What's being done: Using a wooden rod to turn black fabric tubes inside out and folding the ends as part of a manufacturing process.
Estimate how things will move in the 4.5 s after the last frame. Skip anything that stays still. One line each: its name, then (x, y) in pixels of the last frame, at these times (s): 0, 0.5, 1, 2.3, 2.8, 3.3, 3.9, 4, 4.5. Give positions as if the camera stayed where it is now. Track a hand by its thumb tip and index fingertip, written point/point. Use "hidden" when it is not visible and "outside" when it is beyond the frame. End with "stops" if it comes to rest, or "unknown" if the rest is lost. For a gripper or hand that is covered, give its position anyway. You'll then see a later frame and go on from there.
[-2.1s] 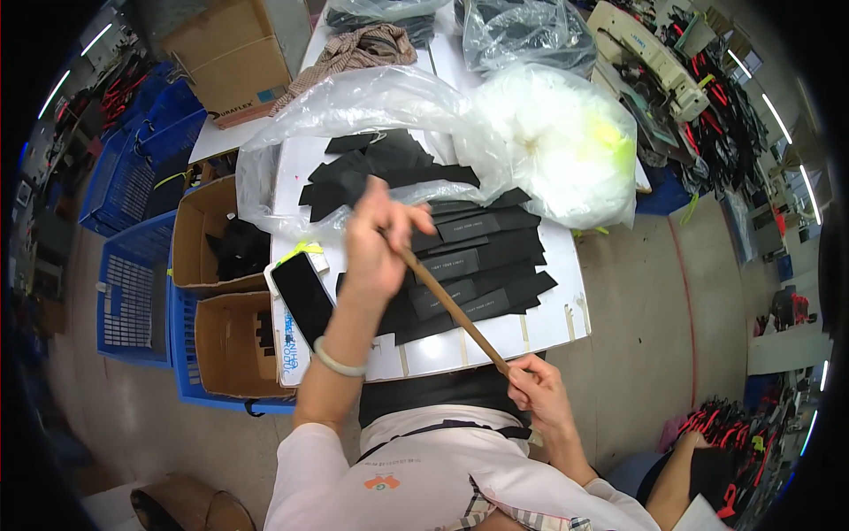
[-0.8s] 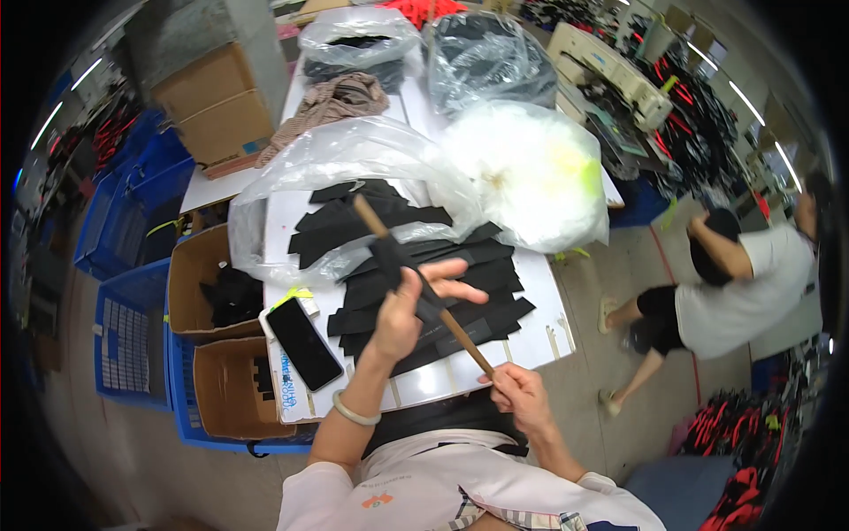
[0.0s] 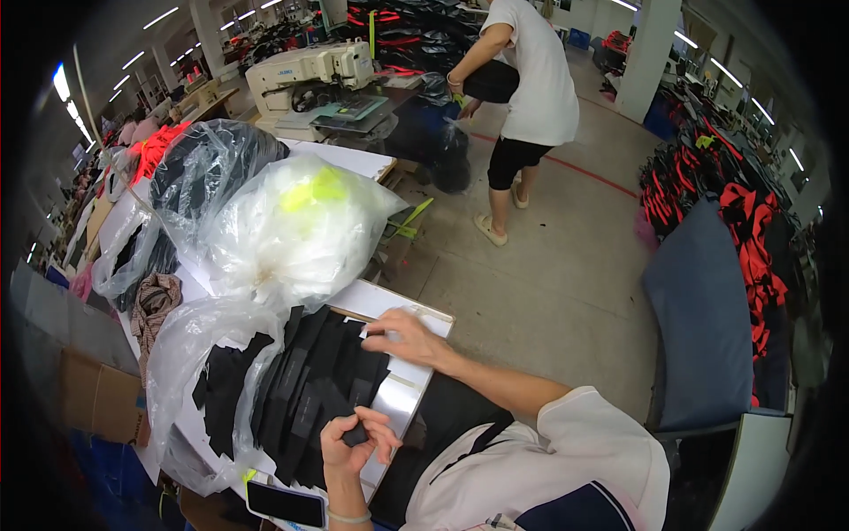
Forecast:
short black fabric tube: (353, 433) (352, 390) (331, 407) (299, 471) (250, 463) (280, 443) (342, 398) (365, 398) (413, 404)
long black fabric strap: (228, 385) (228, 385) (228, 385) (245, 369) (234, 383) (231, 381) (379, 386) (409, 384) (436, 391)
left hand: (347, 419)/(385, 418) (375, 410)/(399, 422) (331, 427)/(315, 396) (275, 461)/(282, 443) (226, 451)/(230, 445) (200, 465)/(200, 451) (362, 386)/(366, 382) (385, 386)/(389, 382) (427, 385)/(423, 385)
right hand: (372, 351)/(372, 344) (325, 364)/(331, 366) (337, 374)/(336, 382) (243, 413)/(239, 411) (235, 416)/(235, 411) (212, 423)/(209, 420) (383, 384)/(385, 369) (413, 387)/(418, 371) (444, 412)/(453, 383)

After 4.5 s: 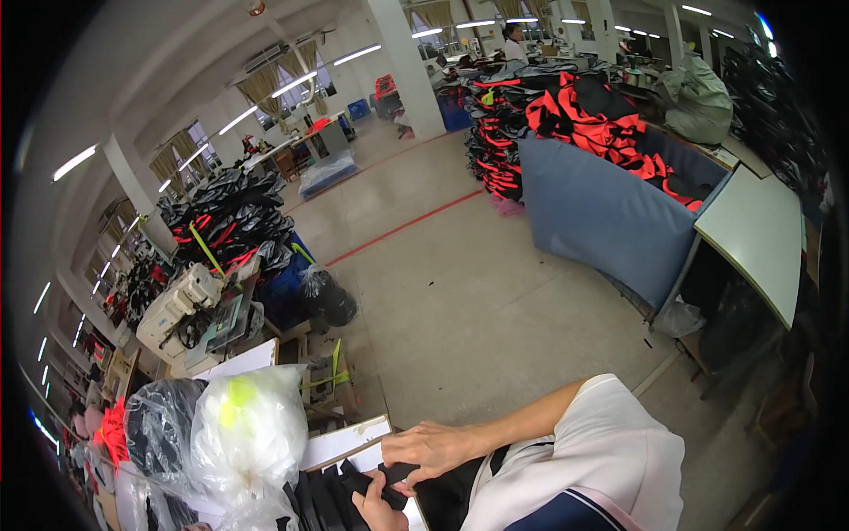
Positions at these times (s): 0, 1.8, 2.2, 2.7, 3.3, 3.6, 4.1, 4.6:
short black fabric tube: (387, 494) (358, 469) (361, 481) (365, 501) (398, 518) (405, 507) (401, 518) (374, 524)
long black fabric strap: (401, 474) hidden hidden (403, 491) (355, 503) (366, 497) (359, 516) (364, 528)
left hand: (384, 475)/(383, 477) (332, 444)/(346, 457) (337, 451)/(349, 464) (346, 485)/(366, 489) (365, 522)/(392, 521) (392, 509)/(386, 514) (383, 521)/(402, 520) outside/(374, 521)
right hand: (410, 484)/(396, 462) (391, 471)/(375, 465) (395, 475)/(394, 470) (431, 493)/(409, 491) (348, 505)/(338, 507) (349, 518)/(354, 510) (317, 524)/(330, 516) outside

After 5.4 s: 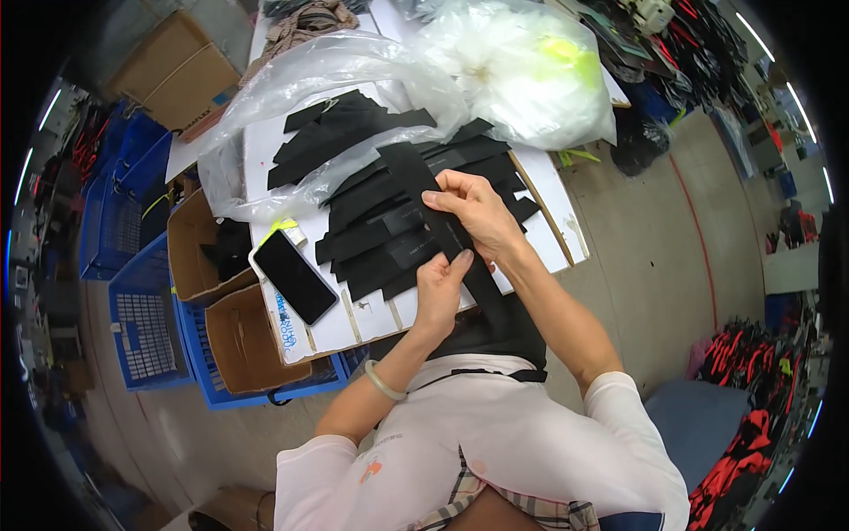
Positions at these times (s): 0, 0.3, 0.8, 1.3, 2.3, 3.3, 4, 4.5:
short black fabric tube: (448, 232) (436, 226) (403, 229) (404, 234) hidden hidden hidden hidden
long black fabric strap: (448, 232) (432, 219) (403, 229) (404, 234) hidden hidden hidden hidden
short black fabric tube: hidden hidden hidden hidden (523, 256) (609, 313) (592, 254) (485, 232)
left hand: (467, 253)/(477, 256) (471, 257)/(478, 254) (437, 223)/(450, 228) (469, 273)/(472, 275) (515, 229)/(509, 231) (593, 315)/(604, 299) (566, 271)/(570, 271) (481, 229)/(484, 218)
right hand: (423, 205)/(443, 213) (404, 195)/(414, 203) (364, 191)/(355, 186) (319, 111)/(312, 101) (539, 290)/(543, 278) (614, 339)/(619, 333) (588, 287)/(595, 279) (502, 232)/(502, 233)

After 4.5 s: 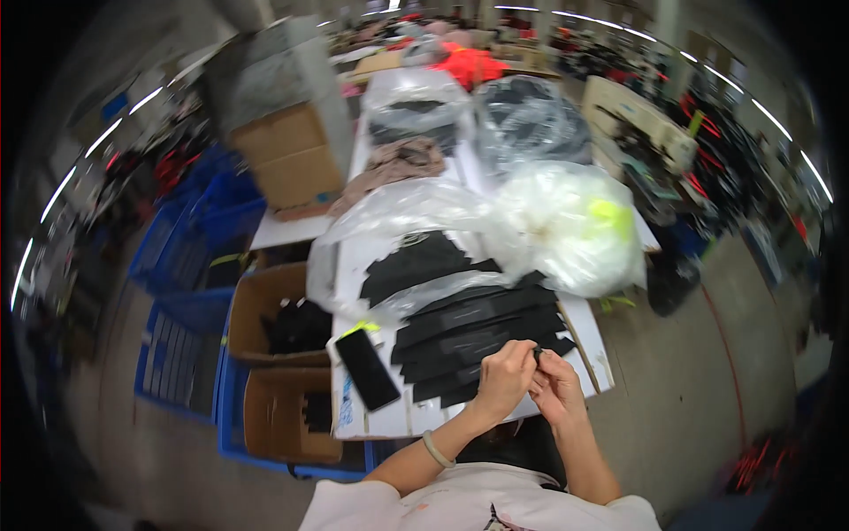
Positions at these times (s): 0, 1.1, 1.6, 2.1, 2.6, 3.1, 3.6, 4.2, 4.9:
short black fabric tube: (536, 356) (533, 331) (559, 344) (532, 340) (520, 350) (520, 366) (521, 356) (527, 351) (533, 354)
left hand: (533, 353)/(537, 346) (524, 330)/(532, 327) (558, 338)/(552, 345) (524, 328)/(519, 339) (516, 331)/(514, 342) (516, 360)/(514, 355) (506, 359)/(515, 345) (514, 354)/(519, 346) (536, 353)/(540, 351)
right hand: (548, 357)/(548, 358) (545, 336)/(557, 323) (557, 349)/(562, 323) (541, 351)/(533, 322) (536, 351)/(518, 328) (533, 369)/(531, 360) (530, 361)/(538, 353) (533, 362)/(542, 340) (542, 354)/(549, 347)

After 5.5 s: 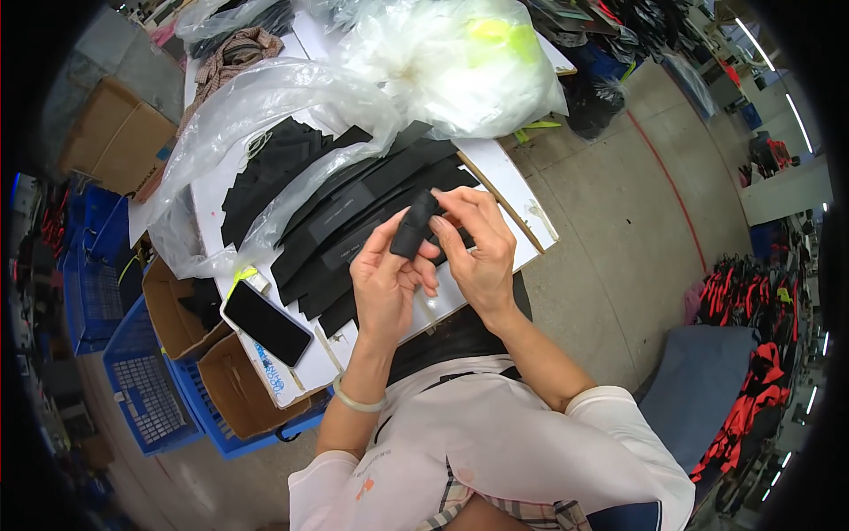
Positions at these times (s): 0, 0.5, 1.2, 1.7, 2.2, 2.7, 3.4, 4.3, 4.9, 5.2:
wooden rod: (501, 199) (501, 199) (501, 199) (501, 199) (501, 199) (501, 199) (501, 199) (544, 226) (445, 277) (410, 273)
short black fabric tube: (415, 224) (424, 247) (403, 253) (377, 279) (366, 263) (358, 268) (335, 265) (351, 225) (363, 242) (291, 235)
left hand: (405, 240)/(414, 213) (417, 254)/(429, 228) (373, 248)/(383, 227) (366, 239)/(368, 278) (349, 228)/(362, 254) (351, 231)/(367, 258) (329, 229)/(335, 258) (338, 189)/(349, 206) (341, 198)/(356, 239) (322, 200)/(337, 243)
right hand: (438, 221)/(443, 200) (442, 223)/(451, 215) (430, 254)/(411, 269) (383, 292)/(375, 298) (375, 279)/(377, 286) (379, 288)/(375, 278) (372, 291)/(373, 287) (586, 300)/(585, 296) (514, 313)/(511, 305) (497, 296)/(493, 293)

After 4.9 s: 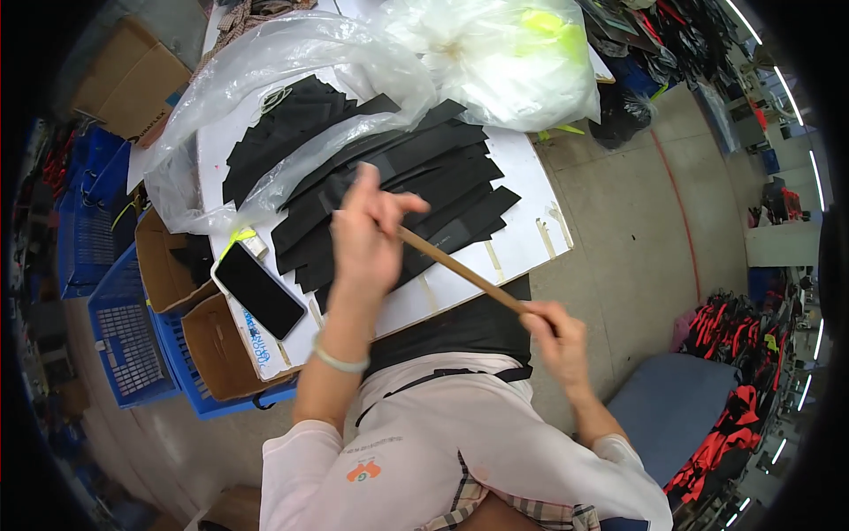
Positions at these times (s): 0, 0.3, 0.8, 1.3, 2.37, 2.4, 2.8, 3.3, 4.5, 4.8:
wooden rod: (458, 268) (422, 259) (407, 242) (548, 240) (507, 173) (507, 173) (507, 173) (507, 173) hidden hidden
short black fabric tube: (378, 219) (301, 201) (294, 183) (335, 180) (476, 258) (477, 259) (479, 266) (376, 265) (223, 201) (231, 197)
left hand: (361, 167)/(372, 214) (341, 167)/(350, 216) (315, 173)/(358, 216) (386, 177)/(384, 214) (483, 283)/(492, 278) (482, 284)/(493, 280) (491, 285)/(502, 281) (393, 269)/(408, 254) (227, 181)/(237, 176) (235, 175)/(246, 177)
right hand: (522, 316)/(520, 308) (509, 296)/(505, 292) (497, 310)/(489, 307) (583, 313)/(578, 313) (469, 218)/(490, 223) (469, 218)/(490, 224) (463, 219)/(487, 233) (269, 173)/(266, 168) (256, 168)/(250, 158) (268, 178)/(255, 159)

